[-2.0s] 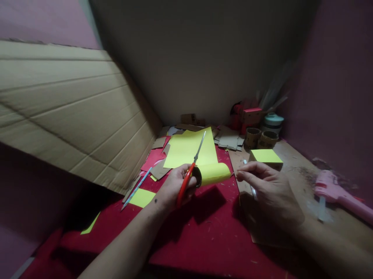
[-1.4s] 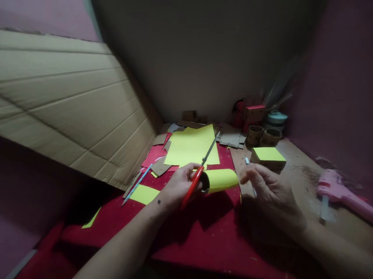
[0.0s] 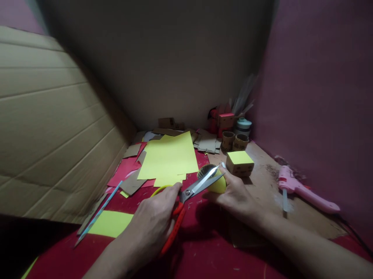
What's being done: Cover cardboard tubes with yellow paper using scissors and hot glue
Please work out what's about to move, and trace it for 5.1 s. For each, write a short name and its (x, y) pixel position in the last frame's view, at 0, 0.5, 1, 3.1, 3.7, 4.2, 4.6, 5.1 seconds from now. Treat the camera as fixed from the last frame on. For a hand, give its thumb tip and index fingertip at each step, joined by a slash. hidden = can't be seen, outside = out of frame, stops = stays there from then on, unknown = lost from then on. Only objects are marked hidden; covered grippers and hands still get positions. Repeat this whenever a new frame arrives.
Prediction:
scissors with red and yellow handles: (184, 197) (184, 197) (165, 180) (158, 175) (175, 195) (161, 198) stops
yellow-covered cardboard tube: (214, 180) (214, 179) (215, 178) (256, 138) stops
large yellow paper sheet: (168, 157) (168, 157) (168, 157) (168, 157) (168, 157) (168, 157) (167, 149) (164, 137)
left hand: (180, 205)/(185, 191) (176, 207)/(186, 198) (168, 190)/(170, 186) (159, 184)/(157, 170) (170, 204)/(182, 197) (148, 162)/(145, 159) unknown
right hand: (204, 195)/(204, 178) (205, 194)/(205, 178) (205, 197)/(208, 179) (252, 115)/(256, 111) (237, 143)/(240, 148) (241, 146)/(243, 146) (243, 146)/(242, 152) (246, 146)/(242, 155)

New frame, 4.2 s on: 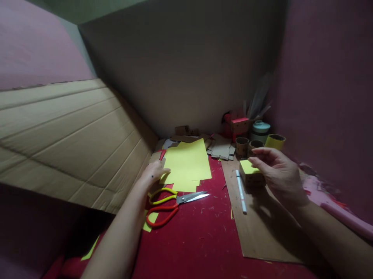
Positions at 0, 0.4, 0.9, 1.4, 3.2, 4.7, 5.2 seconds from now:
large yellow paper sheet: (186, 161) (183, 155) (180, 146) (184, 145) hidden (183, 152) (188, 166)
brown cardboard tube with printed characters: (255, 147) (255, 147) (255, 147) (255, 147) (255, 147) (259, 124) (206, 168)
right hand: (250, 157)/(254, 156) (252, 157)/(253, 163) (256, 157)/(253, 165) (246, 164)/(251, 169) (229, 182)/(237, 189) (270, 127)/(265, 126) (216, 170)/(215, 169)

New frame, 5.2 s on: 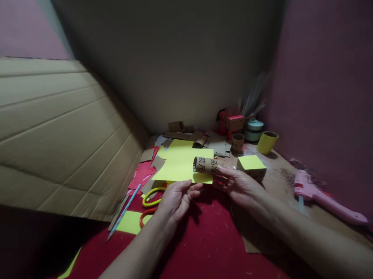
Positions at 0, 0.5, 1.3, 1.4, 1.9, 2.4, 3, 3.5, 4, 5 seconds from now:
large yellow paper sheet: (185, 164) (188, 164) (193, 163) (193, 163) (194, 164) (194, 163) (201, 163) (201, 163) (201, 164) (198, 161)
brown cardboard tube with printed characters: (206, 165) (205, 172) (206, 175) (206, 175) (208, 175) (204, 170) (208, 182) (208, 184) (208, 183) (211, 184)
left hand: (195, 182)/(195, 181) (194, 187)/(193, 179) (198, 185)/(200, 190) (198, 185)/(201, 189) (200, 187)/(202, 187) (196, 181)/(197, 182) (201, 187)/(204, 183) (199, 185)/(203, 186) (201, 185)/(203, 186) (175, 188)/(174, 186)
right hand: (216, 167)/(215, 165) (214, 172)/(212, 169) (216, 174)/(213, 172) (216, 173)/(212, 172) (217, 172)/(211, 173) (225, 163)/(225, 168) (219, 185)/(209, 170) (219, 187)/(211, 173) (220, 188)/(208, 172) (214, 184)/(207, 173)

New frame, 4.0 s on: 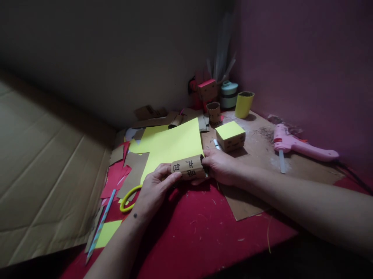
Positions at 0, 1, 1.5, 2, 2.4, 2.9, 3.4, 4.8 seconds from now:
scissors with red and yellow handles: (134, 198) (134, 198) (154, 202) (132, 248) (160, 224) (162, 218) (167, 210) (174, 204)
large yellow paper sheet: (174, 148) (168, 146) (160, 139) (154, 127) (173, 85) hidden hidden (157, 124)
brown cardboard tube with printed characters: (188, 167) (189, 168) (194, 165) (195, 158) (197, 156) hidden hidden (194, 163)
left hand: (179, 172)/(183, 172) (147, 186)/(148, 182) (142, 218)/(147, 213) (131, 268)/(140, 267) (153, 231)/(168, 251) (164, 239)/(168, 240) (167, 236)/(171, 238) (169, 231)/(175, 222)
right hand: (199, 169)/(184, 155) (191, 167)/(182, 156) (191, 164)/(184, 147) (193, 155)/(188, 147) (198, 164)/(199, 151) unknown

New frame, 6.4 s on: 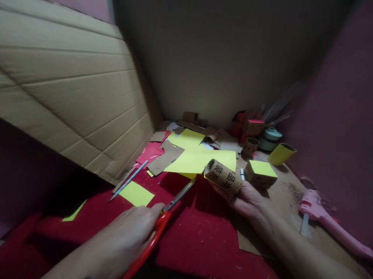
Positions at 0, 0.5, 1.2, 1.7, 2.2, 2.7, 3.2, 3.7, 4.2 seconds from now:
scissors with red and yellow handles: (167, 208) (128, 205) (175, 198) stops
large yellow paper sheet: (201, 161) (194, 164) (201, 161) (199, 161) (204, 161) (205, 161) (208, 161) stops
brown cardboard tube with printed characters: (223, 177) (221, 180) (215, 179) (211, 178) (213, 178) (215, 179) stops
left hand: (168, 224)/(165, 229) (182, 190)/(190, 178) (203, 179)/(201, 187) (203, 185)/(206, 187) (202, 190)/(202, 190) (205, 192)/(206, 190) stops
right hand: (226, 176)/(222, 169) (227, 181)/(223, 168) (221, 185)/(211, 174) (222, 184)/(214, 168) (218, 180)/(211, 164) (216, 181)/(210, 167) (218, 182)/(210, 164) stops

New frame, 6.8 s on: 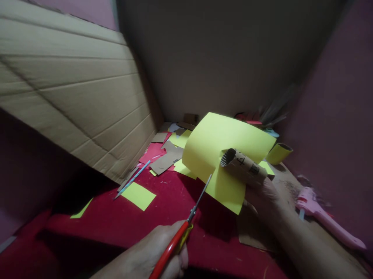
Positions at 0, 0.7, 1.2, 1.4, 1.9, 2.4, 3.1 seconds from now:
scissors with red and yellow handles: (190, 219) (190, 221) (194, 212) (196, 212) (196, 207) (201, 202) (201, 205)
large yellow paper sheet: (224, 147) (220, 150) (220, 149) (222, 148) (213, 157) stops
brown cardboard tube with printed characters: (244, 166) (241, 167) (237, 170) stops
left hand: (191, 248)/(195, 231) (191, 252)/(196, 242) (196, 256)/(200, 253) (193, 257)/(200, 251) (193, 257)/(202, 251) (197, 208)/(198, 242) (203, 229)/(197, 237)
right hand: (243, 162)/(238, 156) (242, 163)/(236, 157) (237, 165)/(231, 157) (239, 164)/(233, 156) (236, 166)/(230, 156) (239, 164)/(232, 154) (236, 168)/(231, 155)

